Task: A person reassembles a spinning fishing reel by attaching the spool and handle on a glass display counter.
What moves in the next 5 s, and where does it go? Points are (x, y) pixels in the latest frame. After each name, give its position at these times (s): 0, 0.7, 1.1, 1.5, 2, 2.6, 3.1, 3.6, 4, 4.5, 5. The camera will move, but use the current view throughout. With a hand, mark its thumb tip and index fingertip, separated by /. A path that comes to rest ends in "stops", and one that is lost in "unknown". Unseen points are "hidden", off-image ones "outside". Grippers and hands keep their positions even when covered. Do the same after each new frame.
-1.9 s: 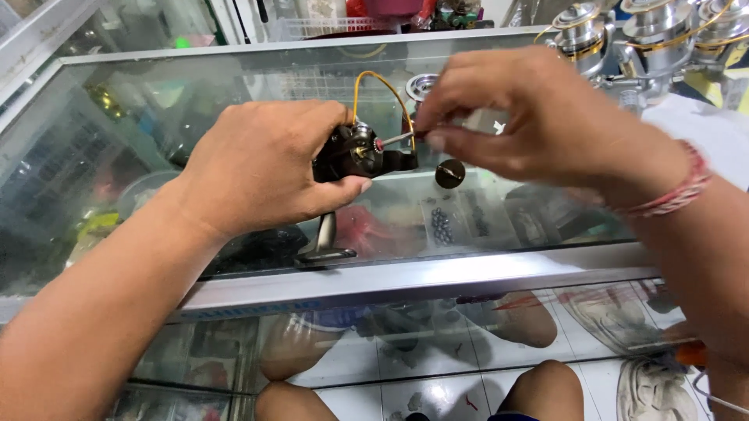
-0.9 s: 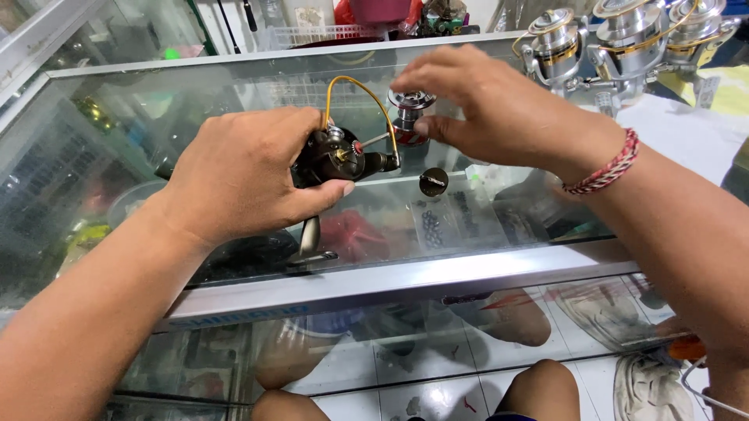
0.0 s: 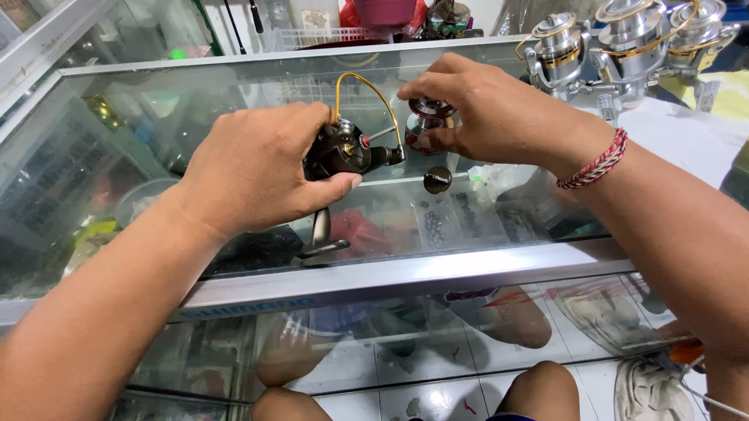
dark spinning reel body with gold bail: (336, 154) (343, 153) (334, 151) (331, 155) (330, 150) (338, 157) (339, 152) (310, 144) (317, 152) (314, 158) (310, 151)
red and silver spool: (428, 123) (437, 122) (434, 125) (436, 125) (440, 100) (414, 103) (398, 115) (378, 113) (369, 136) (361, 151) (357, 141)
left hand: (349, 178)/(313, 140) (351, 193)/(332, 152) (349, 187)/(339, 149) (281, 128)/(331, 125) (333, 186)/(350, 106) (338, 128)/(333, 137) (338, 124)/(326, 135) (290, 84)/(313, 118) (301, 97)/(316, 130) (307, 104)/(315, 143) (302, 98)/(317, 132)
right hand: (427, 142)/(403, 96) (435, 142)/(410, 96) (442, 142)/(409, 95) (430, 142)/(403, 98) (449, 80)/(423, 65) (425, 75)/(394, 74) (412, 88)/(381, 79) (409, 143)/(380, 79) (397, 170)/(378, 88) (394, 172)/(388, 128) (410, 120)/(408, 121)

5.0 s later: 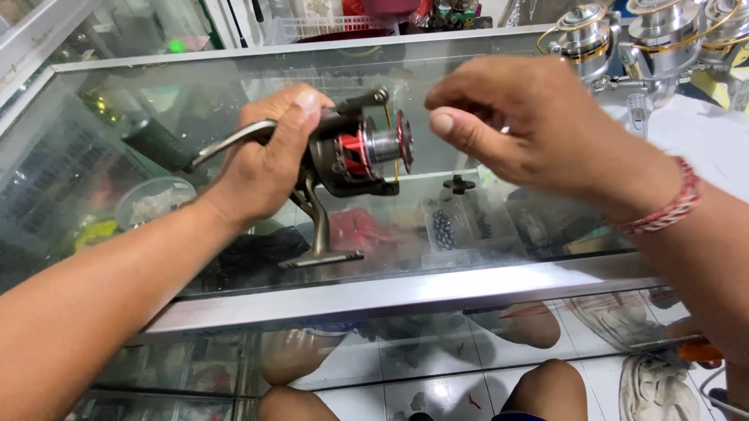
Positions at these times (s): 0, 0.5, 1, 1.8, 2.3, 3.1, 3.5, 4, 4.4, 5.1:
red and silver spool: (373, 146) (366, 137) (371, 150) (367, 146) (372, 148) (385, 160) (377, 154) (380, 154) stops
round dark drag knob: (458, 184) (443, 142) (424, 138) (418, 137) (420, 140) (427, 156) (416, 149) (420, 149) (421, 147) (425, 145)
left hand: (312, 98)/(327, 134) (303, 87)/(319, 131) (317, 94)/(334, 136) (311, 92)/(331, 138) (311, 95)/(322, 141) (326, 111)/(333, 149) (317, 97)/(328, 139) stops
right hand: (432, 124)/(427, 123) (436, 179)/(428, 134) (415, 170)/(441, 137) (437, 133)/(429, 128) (438, 143)/(434, 135) (427, 129)/(430, 160) (424, 146)/(447, 143) (429, 142)/(447, 152) (432, 145)/(446, 141) (422, 173)/(426, 141)

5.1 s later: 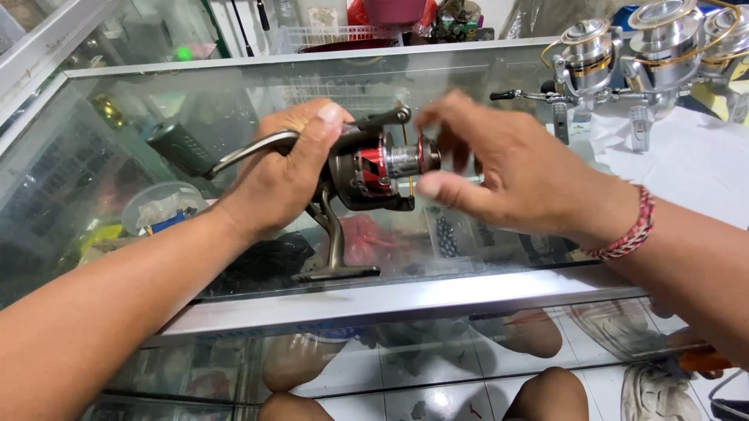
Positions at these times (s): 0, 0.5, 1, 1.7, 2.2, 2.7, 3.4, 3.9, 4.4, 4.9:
dark spinning reel body with gold bail: (335, 171) (336, 174) (335, 174) (327, 166) (332, 167) (329, 167) (334, 174) (327, 166) (335, 170) (346, 187)
red and silver spool: (391, 163) (395, 168) (392, 169) (385, 159) (387, 160) (386, 158) (394, 166) (386, 161) (390, 162) (401, 185)
left hand: (334, 111)/(338, 153) (336, 114)/(349, 154) (336, 112)/(347, 150) (329, 103)/(340, 146) (330, 106)/(343, 144) (328, 105)/(341, 147) (332, 109)/(348, 146) (328, 101)/(347, 144) (331, 108)/(343, 147) (348, 125)/(357, 165)
right hand: (429, 183)/(432, 152) (441, 155)/(440, 164) (439, 149)/(468, 164) (447, 158)/(440, 142) (448, 161)/(447, 144) (431, 192)/(429, 125) (420, 210)/(423, 137) (453, 154)/(443, 153) (430, 195)/(430, 141) (421, 206)/(423, 167)

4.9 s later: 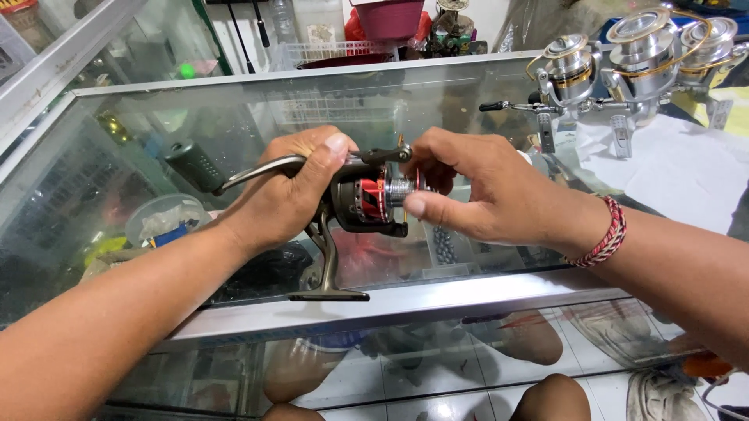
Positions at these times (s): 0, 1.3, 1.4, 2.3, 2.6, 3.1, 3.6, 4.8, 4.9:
dark spinning reel body with gold bail: (337, 196) (328, 180) (324, 174) (329, 135) (362, 104) (392, 95) (421, 102) (528, 219) (541, 205)
red and silver spool: (389, 194) (381, 170) (378, 165) (374, 105) (402, 48) (426, 38) (431, 40) (571, 140) (593, 122)
round dark drag knob: hidden (418, 162) (416, 156) (408, 87) (435, 7) hidden hidden (605, 92) (631, 73)
left hand: (337, 139)/(347, 176) (321, 123)/(327, 162) (317, 120)/(327, 159) (296, 92)/(323, 112) (321, 56)/(350, 83) (367, 150)/(367, 40) (378, 248)/(371, 223) (382, 261)/(371, 245) (383, 280)/(370, 275)
right hand: (407, 214)/(410, 177) (423, 171)/(432, 166) (423, 174)/(421, 148) (434, 227)/(379, 182) (470, 217)/(416, 200) (485, 157)/(508, 200) (492, 120)/(533, 170) (659, 278)/(685, 318) (690, 268)/(712, 311)

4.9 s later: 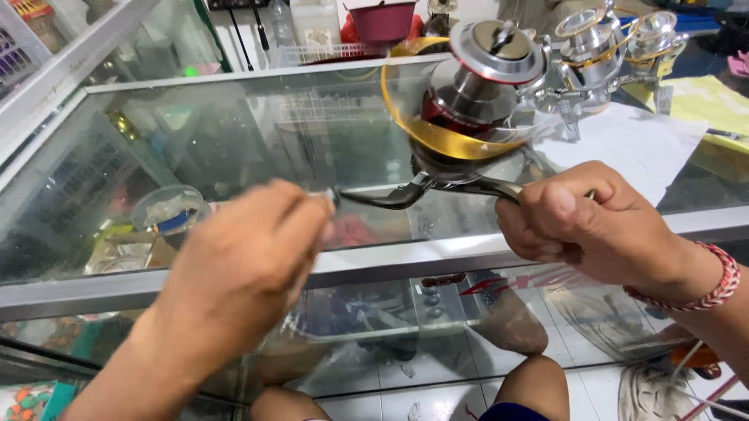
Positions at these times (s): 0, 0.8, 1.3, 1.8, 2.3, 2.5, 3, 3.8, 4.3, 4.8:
dark spinning reel body with gold bail: (448, 152) (421, 134) (424, 164) (420, 149) (420, 155) (421, 185) (431, 169) (448, 156) (414, 173) (387, 162)
red and silver spool: (480, 82) (446, 73) (434, 108) (437, 99) (430, 105) (427, 139) (451, 108) (475, 93) (426, 130) (406, 124)
round dark drag knob: (501, 41) (467, 41) (443, 73) (446, 71) (436, 79) (431, 116) (466, 71) (492, 63) (435, 103) (414, 117)
left hand: (329, 218)/(320, 216) (394, 280)/(385, 267) (335, 194)/(329, 190) (383, 244)/(385, 235) (396, 288)/(388, 268) (369, 277)/(355, 238) (318, 220)/(309, 217) (327, 238)/(324, 232) (381, 285)/(370, 266) (388, 223)/(393, 92)
right hand: (550, 192)/(586, 236) (488, 192)/(529, 239) (488, 210)/(541, 249) (476, 202)/(516, 248) (477, 214)/(518, 256) (475, 238)/(532, 269) (519, 232)/(554, 275) (539, 220)/(580, 263) (472, 230)/(516, 272) (451, 231)/(497, 246)

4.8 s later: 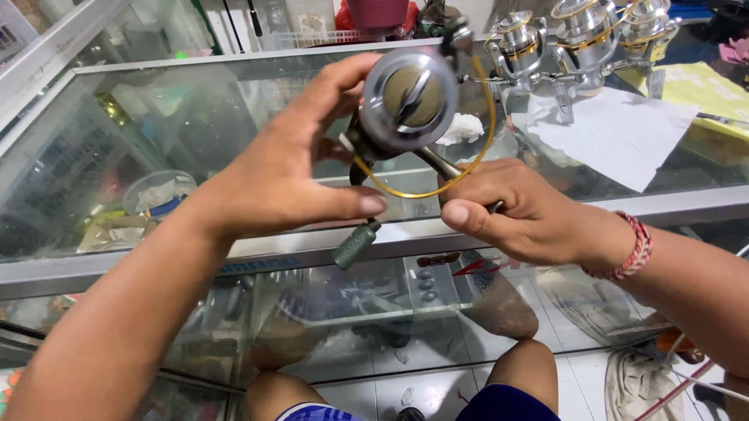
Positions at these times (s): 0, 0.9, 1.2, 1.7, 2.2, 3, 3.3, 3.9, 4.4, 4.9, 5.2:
dark spinning reel body with gold bail: (386, 140) (324, 111) (334, 119) (335, 143) (345, 137) (355, 135) (355, 135) (357, 134) (348, 135) (346, 137) (357, 135)
red and silver spool: (405, 103) (331, 84) (340, 89) (340, 121) (358, 113) (364, 112) (364, 113) (366, 112) (361, 119) (360, 124) (369, 113)
round dark drag knob: (413, 96) (337, 73) (344, 78) (356, 93) (369, 107) (369, 105) (367, 107) (367, 106) (365, 114) (369, 109) (371, 106)
crumpled white tissue: (463, 129) (434, 139) (437, 87) (337, 94) (407, 104) (414, 43) (391, 63) (408, 91) (351, 94) (343, 70) (363, 79)
left hand: (387, 199)/(393, 71) (355, 114)/(340, 53) (367, 126)/(355, 69) (371, 149)/(366, 97) (380, 148)/(373, 88) (380, 151)/(376, 93) (381, 149)/(377, 93) (377, 159)/(371, 92) (376, 159)/(368, 115) (377, 158)/(377, 94) (375, 157)/(377, 106)
right hand: (448, 209)/(492, 225) (457, 147)/(442, 149) (448, 94)/(446, 76) (356, 120)/(344, 106) (364, 113)/(389, 90) (420, 47)/(410, 39) (410, 58)/(387, 58) (412, 104)/(411, 96) (368, 85)/(347, 86) (379, 113)/(344, 103) (387, 82)/(367, 77)

